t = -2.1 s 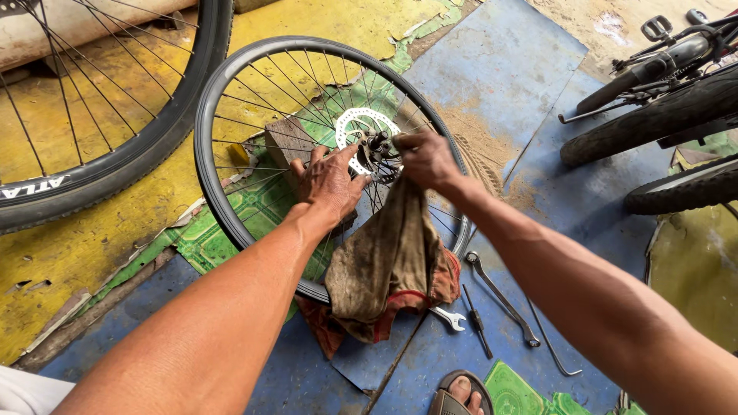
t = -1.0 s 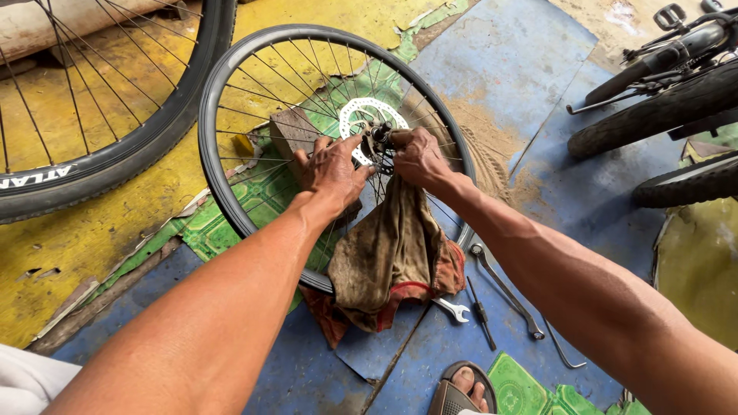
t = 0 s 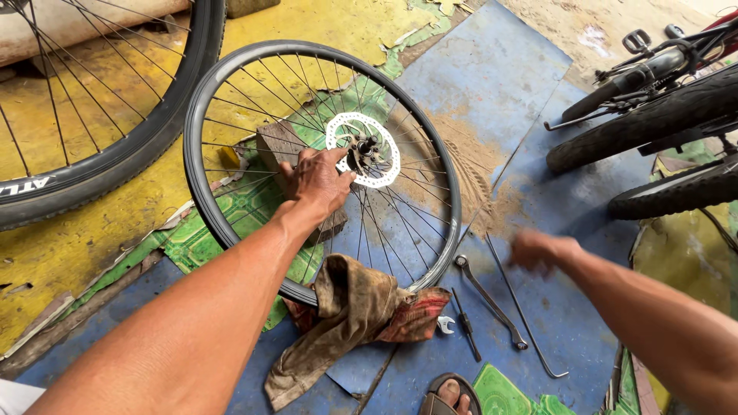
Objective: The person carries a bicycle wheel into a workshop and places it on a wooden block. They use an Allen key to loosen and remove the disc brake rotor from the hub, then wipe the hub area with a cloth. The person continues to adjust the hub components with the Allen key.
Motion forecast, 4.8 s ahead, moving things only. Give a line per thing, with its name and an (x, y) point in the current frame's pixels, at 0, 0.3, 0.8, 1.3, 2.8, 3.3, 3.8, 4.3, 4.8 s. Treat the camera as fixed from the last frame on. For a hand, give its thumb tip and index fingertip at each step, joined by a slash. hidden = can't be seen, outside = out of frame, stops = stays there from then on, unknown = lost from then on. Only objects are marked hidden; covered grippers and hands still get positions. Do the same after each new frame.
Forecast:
black tireless bicycle wheel with disc rotor: (343, 163) (361, 162) (372, 160) (372, 160) (428, 155) (469, 156) stops
dirty brown and red rag: (352, 314) (352, 314) (380, 295) (380, 300) (469, 270) stops
long thin L-shaped metal rod (Allen key): (520, 310) (542, 287) (578, 235) (541, 246) (561, 156) (580, 154) (577, 158) (579, 158) (572, 159)
left hand: (355, 181)/(349, 154) (381, 178)/(365, 150) (402, 252)/(402, 252) (411, 264)/(410, 259) (441, 164)/(428, 137) (477, 162)/(476, 143) (478, 170)/(473, 141) stops
right hand: (503, 266)/(518, 271) (511, 267)/(514, 270) (471, 240)/(474, 241) (449, 257)/(444, 255) (479, 155)/(460, 148) (512, 155)/(497, 153) stops

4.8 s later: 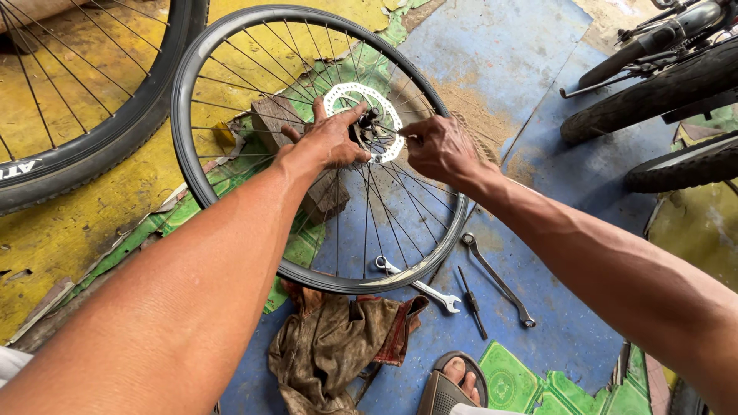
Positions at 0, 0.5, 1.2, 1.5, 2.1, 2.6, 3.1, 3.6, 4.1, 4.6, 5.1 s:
long thin L-shaped metal rod (Allen key): (461, 157) (472, 161) (477, 163) (467, 161) (474, 161) (472, 159) (466, 154) (485, 156) (488, 151) (497, 125) (497, 99)
left hand: (371, 162)/(360, 109) (370, 160)/(361, 116) (372, 160)/(365, 116) (373, 160)/(364, 114) (373, 161)/(367, 112) (376, 158)/(364, 95) (371, 165)/(365, 115) (371, 163)/(364, 112) (374, 160)/(368, 109) (374, 165)/(368, 112) (374, 170)/(360, 95)
right hand: (421, 142)/(402, 139) (421, 144)/(402, 140) (421, 145)/(403, 145) (418, 146)/(398, 142) (423, 142)/(404, 139) (420, 143)/(404, 140) (423, 141)/(406, 141) (427, 140)/(411, 139) (427, 138)/(411, 140) (435, 130)/(418, 129) (436, 119)/(414, 119)

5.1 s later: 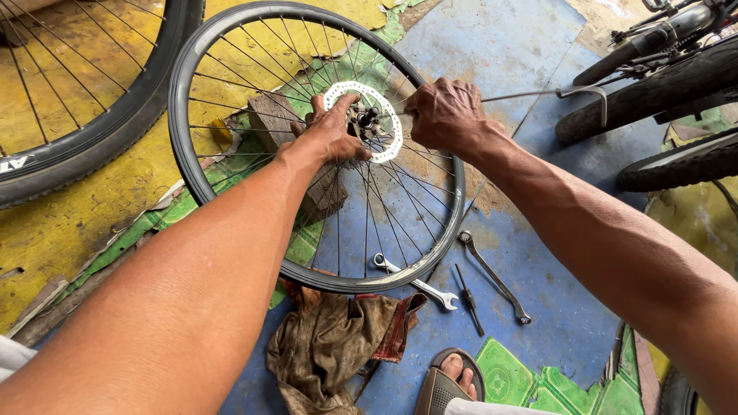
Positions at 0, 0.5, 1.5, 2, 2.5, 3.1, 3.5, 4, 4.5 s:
long thin L-shaped metal rod (Allen key): (494, 99) (493, 100) (493, 80) (455, 165) (517, 100) (460, 35) (493, 100) (494, 147) (462, 165)
left hand: (372, 168)/(359, 93) (374, 168)/(354, 87) (375, 166)/(350, 87) (378, 162)/(346, 86) (381, 166)/(343, 81) (382, 168)/(349, 84) (383, 164)/(363, 98) (376, 161)/(367, 112) (374, 162)/(365, 111)
right hand: (434, 118)/(412, 118) (428, 118)/(407, 117) (428, 116)/(422, 125) (396, 135)/(381, 139) (427, 99)/(421, 104) (404, 91)/(384, 101) (421, 112)/(421, 121) (421, 129)/(402, 130) (411, 143)/(399, 146)

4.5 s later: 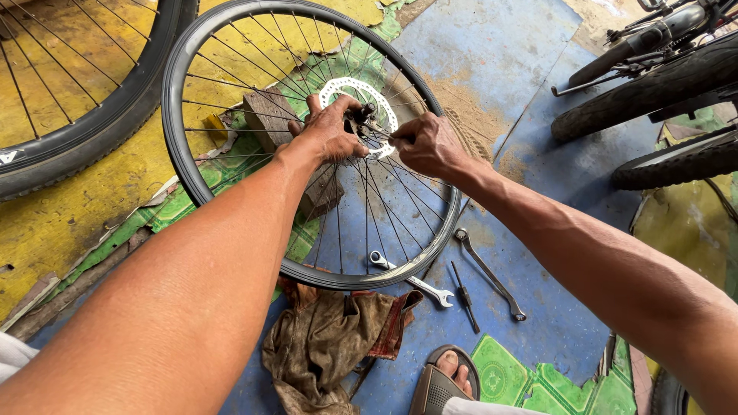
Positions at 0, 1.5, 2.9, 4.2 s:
long thin L-shaped metal rod (Allen key): (455, 164) (507, 231) (469, 152) (453, 163)
left hand: (367, 160)/(358, 108) (368, 149)/(344, 96) (356, 136)/(369, 107) (358, 138)/(376, 110)
right hand: (404, 141)/(393, 144) (491, 190)/(485, 186) (417, 140)/(422, 151) (386, 130)/(396, 152)

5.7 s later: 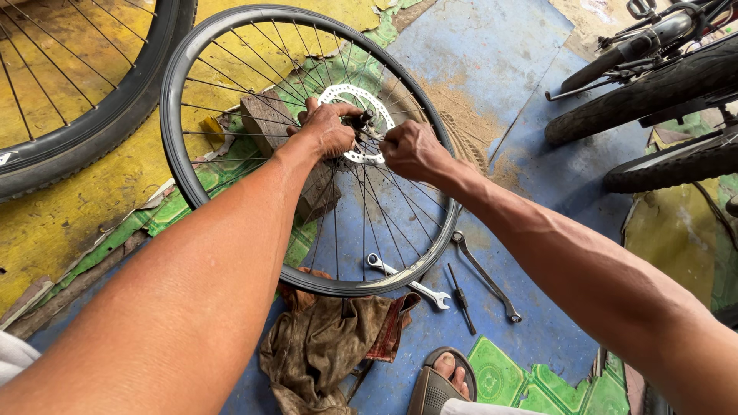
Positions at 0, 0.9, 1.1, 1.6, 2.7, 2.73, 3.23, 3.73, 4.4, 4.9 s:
black tireless bicycle wheel with disc rotor: (333, 138) (334, 141) (333, 140) (332, 142) (325, 142) (325, 141) (327, 138) (327, 141) (382, 87) (416, 34)
long thin L-shaped metal rod (Allen key): (444, 168) (474, 158) (470, 164) (467, 160) (501, 215) (507, 215) (524, 314) stops
left hand: (354, 144)/(366, 114) (353, 142)/(365, 116) (352, 143)/(364, 116) (356, 142)/(368, 112) (342, 139)/(340, 117) (342, 135)/(336, 120) (270, 67)/(245, 44) (188, 95)/(168, 85) unknown
right hand: (387, 143)/(392, 162) (407, 138)/(411, 153) (390, 139)/(395, 153) (388, 140)/(394, 152) (477, 170)/(480, 180) (482, 178)/(485, 189) (483, 221)/(494, 231) (338, 159)/(343, 126) (398, 94)/(409, 54) (421, 36)/(416, 24)

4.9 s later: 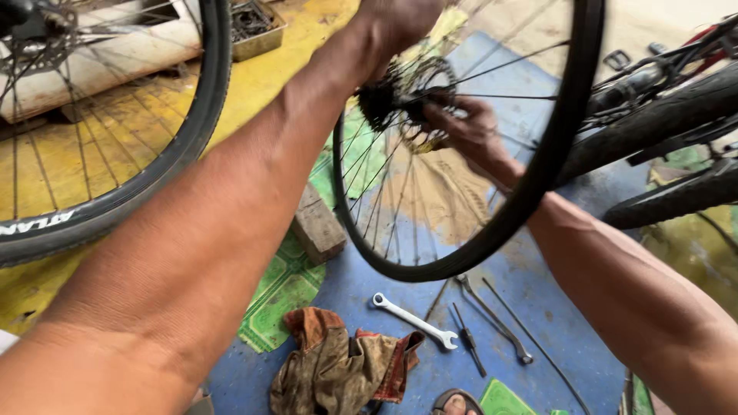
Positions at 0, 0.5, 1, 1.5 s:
black tireless bicycle wheel with disc rotor: (421, 106) (414, 121) (407, 119) (398, 121)
left hand: outside/(426, 5) (396, 67)/(375, 65) (380, 79)/(369, 86) (379, 78)/(383, 88)
right hand: (426, 106)/(421, 96) (420, 132)/(415, 116) (413, 132)/(413, 104) (411, 131)/(411, 127)

